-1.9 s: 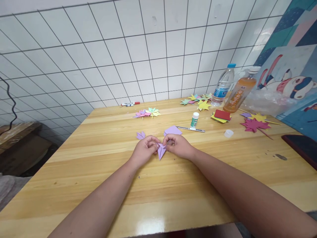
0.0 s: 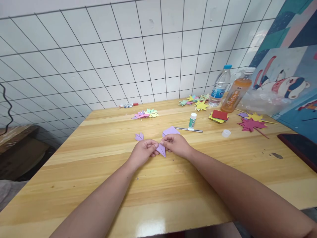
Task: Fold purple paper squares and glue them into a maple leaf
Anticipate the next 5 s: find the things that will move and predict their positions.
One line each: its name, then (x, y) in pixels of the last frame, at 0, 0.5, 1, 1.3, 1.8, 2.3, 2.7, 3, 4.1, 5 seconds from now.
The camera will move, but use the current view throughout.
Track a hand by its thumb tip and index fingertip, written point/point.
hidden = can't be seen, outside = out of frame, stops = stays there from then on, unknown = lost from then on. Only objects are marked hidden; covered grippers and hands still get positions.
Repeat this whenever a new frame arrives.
purple origami paper piece: (161, 149) (163, 150) (160, 141) (159, 141) (158, 142) (161, 145) (162, 148) (162, 150) (162, 148) (156, 141)
left hand: (161, 145)/(160, 147) (162, 145)/(159, 150) (158, 141)/(157, 143) (161, 146)/(159, 143) (157, 140)/(159, 146) (160, 146)/(157, 141) (159, 144)/(158, 143) (162, 144)/(160, 146) (162, 147)/(160, 147) (156, 139)/(155, 142)
right hand: (161, 144)/(162, 145) (162, 143)/(165, 144) (163, 145)/(161, 136) (164, 145)/(161, 139) (164, 145)/(158, 133) (168, 142)/(160, 137) (167, 142)/(162, 143) (166, 144)/(161, 146) (161, 145)/(162, 146) (162, 143)/(163, 147)

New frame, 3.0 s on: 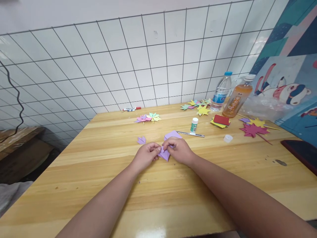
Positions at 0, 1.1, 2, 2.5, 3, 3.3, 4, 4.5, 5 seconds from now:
purple origami paper piece: (164, 153) (164, 152) (158, 145) (159, 145) (165, 152) stops
left hand: (164, 148)/(162, 150) (164, 151)/(162, 151) (158, 143)/(157, 146) (158, 143)/(157, 146) (164, 150)/(164, 154) (163, 149)/(163, 155) stops

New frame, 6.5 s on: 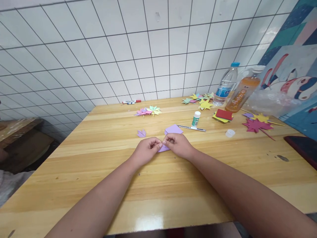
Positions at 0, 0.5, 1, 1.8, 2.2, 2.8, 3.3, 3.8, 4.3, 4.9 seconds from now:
purple origami paper piece: (164, 148) (164, 144) (159, 136) (161, 137) (161, 136) (162, 136) (163, 136) (164, 141) stops
left hand: (163, 145)/(162, 148) (163, 144)/(163, 147) (159, 139)/(159, 142) (159, 141)/(159, 144) (163, 140)/(161, 144) (164, 141)/(163, 144) (164, 142)/(162, 144) (164, 146)/(162, 147) (164, 143)/(164, 146) (161, 142)/(161, 145)
right hand: (164, 142)/(165, 144) (165, 142)/(166, 142) (166, 144)/(159, 144) (164, 145)/(159, 144) (163, 140)/(163, 140) (164, 139)/(165, 140) (164, 139)/(169, 132) (163, 138)/(169, 143) (163, 138)/(167, 143) (168, 143)/(165, 142)

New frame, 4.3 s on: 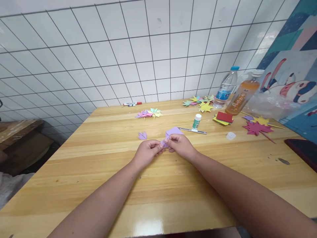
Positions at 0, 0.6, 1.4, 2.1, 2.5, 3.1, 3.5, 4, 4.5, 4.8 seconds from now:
purple origami paper piece: (165, 143) (165, 144) (159, 140) (159, 139) (159, 139) (159, 140) (159, 141) (159, 141) (160, 142) (161, 143)
left hand: (165, 145)/(165, 148) (162, 144)/(162, 147) (161, 141)/(160, 140) (165, 146)/(163, 142) (165, 145)/(163, 140) (166, 147)/(163, 143) (166, 147)/(165, 143) (166, 147)/(165, 145) stops
right hand: (164, 141)/(168, 145) (169, 145)/(166, 144) (168, 144)/(161, 144) (166, 143)/(164, 135) (164, 143)/(165, 135) (165, 143)/(164, 142) (165, 144)/(165, 143) (164, 144)/(164, 144) (164, 143)/(163, 139) (165, 139)/(163, 141)

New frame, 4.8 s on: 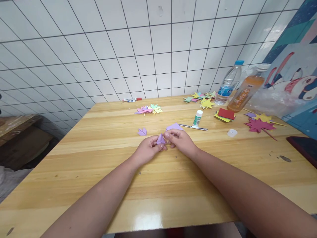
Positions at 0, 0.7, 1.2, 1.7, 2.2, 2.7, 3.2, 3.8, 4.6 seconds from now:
right hand: (165, 136)/(163, 137) (164, 142)/(166, 141) (167, 142)/(164, 141) (163, 141)/(166, 141) (164, 140)/(166, 139) (164, 140)/(167, 140) (163, 140)/(165, 139) (164, 141)/(165, 141) (164, 143)/(163, 136)

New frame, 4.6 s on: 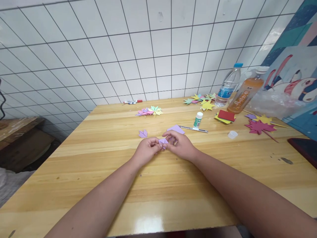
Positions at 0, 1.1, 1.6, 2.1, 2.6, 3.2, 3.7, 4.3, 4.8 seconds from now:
purple origami paper piece: (163, 141) (165, 146) (164, 145) (160, 146) (160, 146) (161, 150) (162, 151) (161, 149) (160, 149)
left hand: (165, 145)/(162, 148) (167, 149)/(166, 152) (163, 144)/(162, 148) (160, 141)/(161, 143) (161, 142)/(161, 145) (162, 146)/(162, 149) (163, 145)/(162, 151) (165, 153)/(164, 149) (165, 152)/(164, 149)
right hand: (165, 145)/(163, 138) (164, 148)/(162, 142) (169, 141)/(165, 141) (170, 144)/(164, 146) (168, 144)/(165, 145) (166, 147)/(163, 145) (167, 148)/(164, 149) stops

